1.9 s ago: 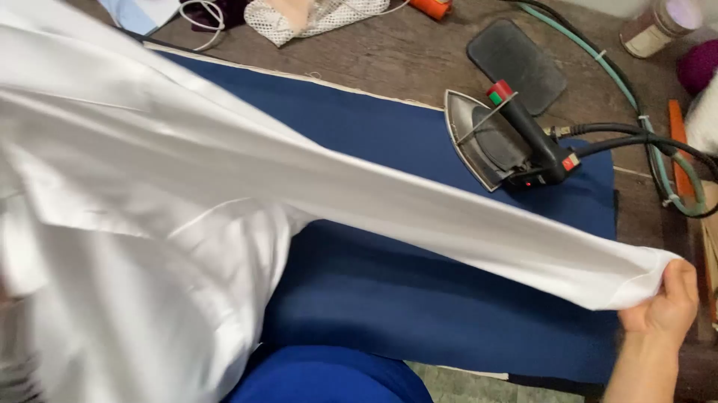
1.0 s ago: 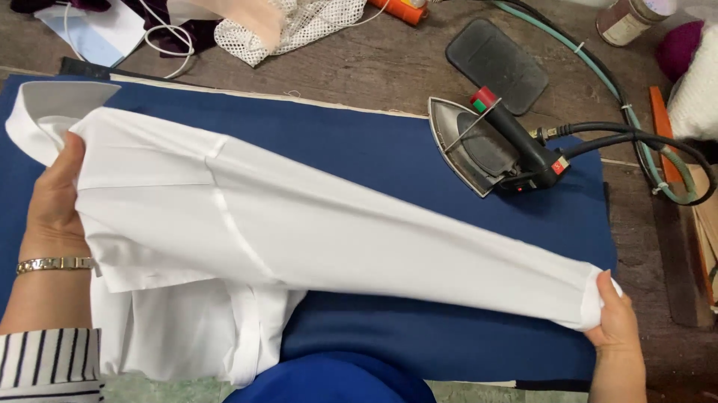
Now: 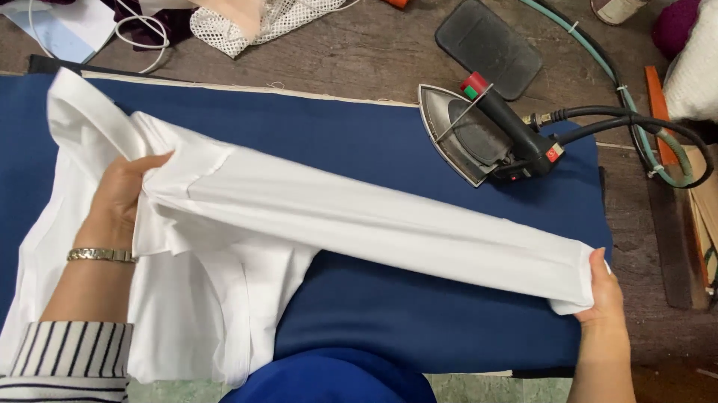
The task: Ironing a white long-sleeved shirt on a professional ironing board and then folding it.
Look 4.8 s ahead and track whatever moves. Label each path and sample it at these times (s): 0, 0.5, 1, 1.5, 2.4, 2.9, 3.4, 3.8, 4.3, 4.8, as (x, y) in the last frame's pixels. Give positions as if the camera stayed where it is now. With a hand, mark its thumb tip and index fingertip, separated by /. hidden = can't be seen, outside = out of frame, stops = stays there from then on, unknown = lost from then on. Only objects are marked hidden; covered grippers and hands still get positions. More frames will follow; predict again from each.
white long-sleeved shirt: (224, 218) (235, 221) (235, 221) (222, 205) (225, 225) (221, 226) (222, 228) (208, 228) (213, 227) (215, 228)
left hand: (176, 158)/(177, 157) (183, 136)/(188, 133) (141, 144)/(144, 144) (73, 81)/(78, 91) (190, 163)/(174, 149) (370, 215)/(373, 213) (387, 228)/(395, 222) (271, 197)/(273, 172) (282, 190)/(288, 171) (279, 210)/(291, 188)
right hand: (596, 248)/(577, 250) (594, 237)/(578, 243) (607, 241)/(599, 245) (628, 226)/(621, 225) (564, 239)/(569, 233) (403, 263)/(399, 251) (407, 265)/(402, 263) (506, 264)/(515, 250) (505, 241)/(520, 229) (508, 256)/(523, 239)

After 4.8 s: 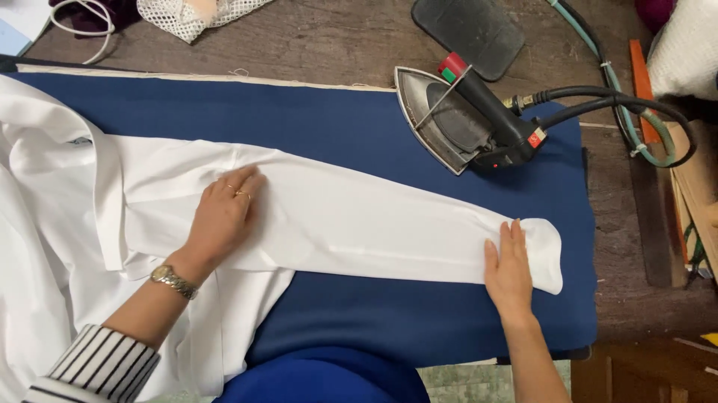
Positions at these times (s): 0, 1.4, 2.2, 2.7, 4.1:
white long-sleeved shirt: (179, 229) (171, 240) (184, 246) (166, 257) outside
steam iron with black handle: (463, 120) (414, 235) (375, 217) (472, 195) (405, 143)
left hand: (251, 206)/(262, 181) (107, 155)/(103, 165) (77, 153)/(70, 159) (77, 185)/(64, 168) unknown
right hand: (490, 242)/(505, 224) (383, 235)/(398, 238) (337, 225)/(366, 218) (446, 178)/(470, 191) outside

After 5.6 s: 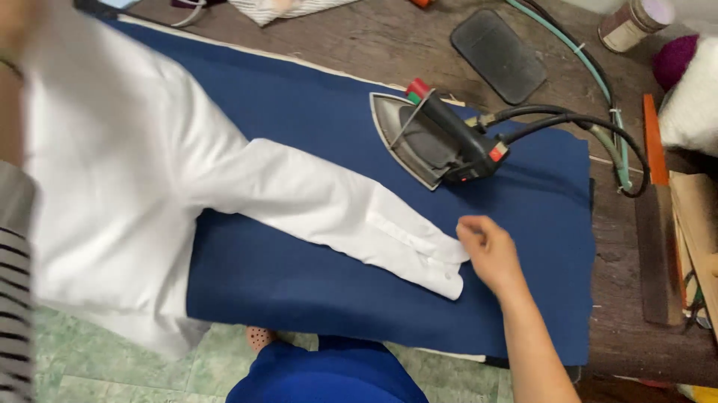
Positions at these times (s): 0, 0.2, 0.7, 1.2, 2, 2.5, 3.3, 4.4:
white long-sleeved shirt: (151, 185) (176, 181) (176, 180) (159, 162) (164, 156) (158, 157) (150, 182) (125, 184)
steam iron with black handle: (432, 140) (432, 140) (432, 140) (437, 145) (444, 207) (415, 173) (418, 242) (457, 123)
left hand: (132, 36)/(103, 4) (234, 103)/(223, 72) (241, 131)/(230, 145) (341, 205)/(341, 197) (354, 182)/(352, 172) (358, 170)/(358, 167) (294, 199)/(304, 189) (266, 231)/(266, 228)
right hand: (457, 231)/(455, 225) (458, 255)/(454, 233) (426, 213)/(418, 209) (441, 100)/(443, 112) (423, 190)/(450, 202) (396, 157)/(423, 167) (391, 243)/(417, 246) (363, 199)/(375, 184)

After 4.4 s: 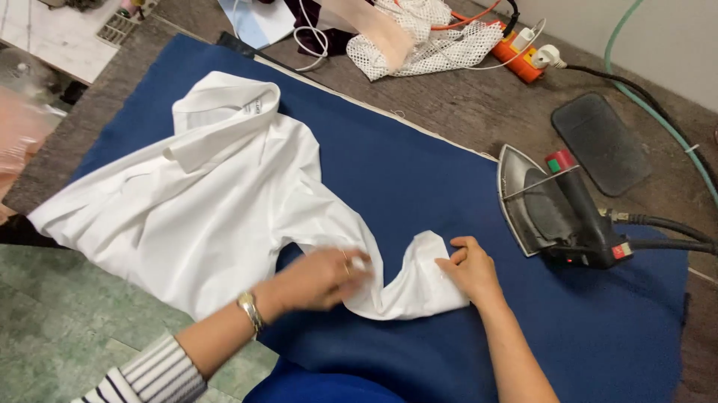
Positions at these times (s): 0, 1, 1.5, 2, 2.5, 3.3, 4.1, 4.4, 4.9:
white long-sleeved shirt: (241, 207) (285, 217) (302, 207) (329, 201) (320, 203) (317, 198) (315, 190) (319, 193) (302, 183)
left hand: (357, 282)/(357, 279) (211, 74)/(205, 81) unknown
right hand: (440, 260)/(453, 246) (602, 359)/(606, 357) outside (608, 386)/(612, 388) (545, 336)/(559, 331) (526, 359)/(537, 338) (495, 306)/(516, 283) (494, 307)/(523, 286) (548, 172)/(554, 190)

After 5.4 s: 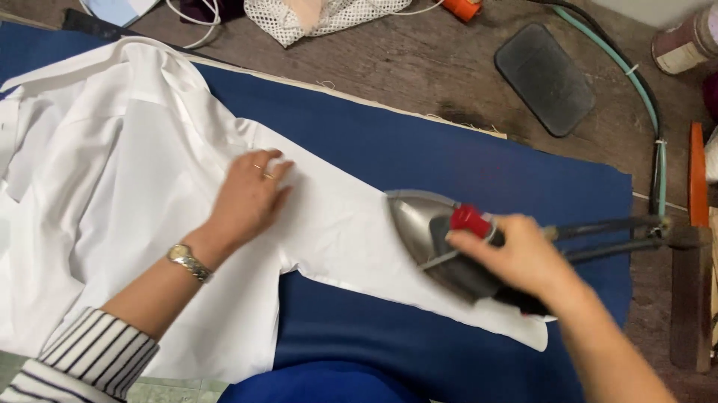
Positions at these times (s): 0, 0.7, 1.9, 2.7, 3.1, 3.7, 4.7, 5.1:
white long-sleeved shirt: (196, 218) (196, 218) (193, 224) (206, 224) (224, 221) (239, 196) (239, 196) (242, 201)
steam iron with black handle: (460, 249) (397, 243) (441, 283) (377, 148) (412, 272) (452, 294) (439, 252) (370, 200)
left hand: (286, 190)/(290, 165) (250, 172)/(267, 138) (228, 135)/(245, 113) (223, 139)/(245, 115) (250, 137)/(262, 110) (438, 228)/(437, 224) (317, 171)/(317, 164) (217, 115)/(218, 94)
right hand: (448, 241)/(475, 258) (366, 227)/(400, 253) (421, 294)/(451, 304) (362, 132)/(385, 149) (383, 268)/(413, 268) (430, 302)/(465, 311) (416, 245)/(439, 262) (341, 193)/(374, 204)

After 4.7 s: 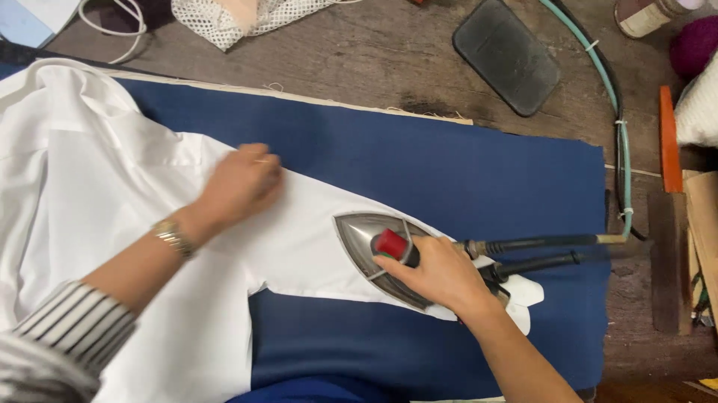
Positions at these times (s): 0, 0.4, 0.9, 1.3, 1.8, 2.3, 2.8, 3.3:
white long-sleeved shirt: (179, 229) (189, 229) (160, 232) (176, 251) (75, 245) (150, 202) (229, 241) (237, 243)
steam iron with black handle: (402, 260) (320, 216) (478, 154) (494, 164) stops
left hand: (272, 183)/(272, 176) (153, 137)/(150, 114) (153, 127)/(175, 114) (149, 153)/(145, 123) unknown
right hand: (376, 256)/(403, 270) (283, 215)/(326, 219) (463, 119)/(504, 150) (503, 269)/(498, 247) (481, 252)/(482, 248) (662, 285)/(670, 286) (582, 333)/(570, 315) (443, 282)/(455, 255)

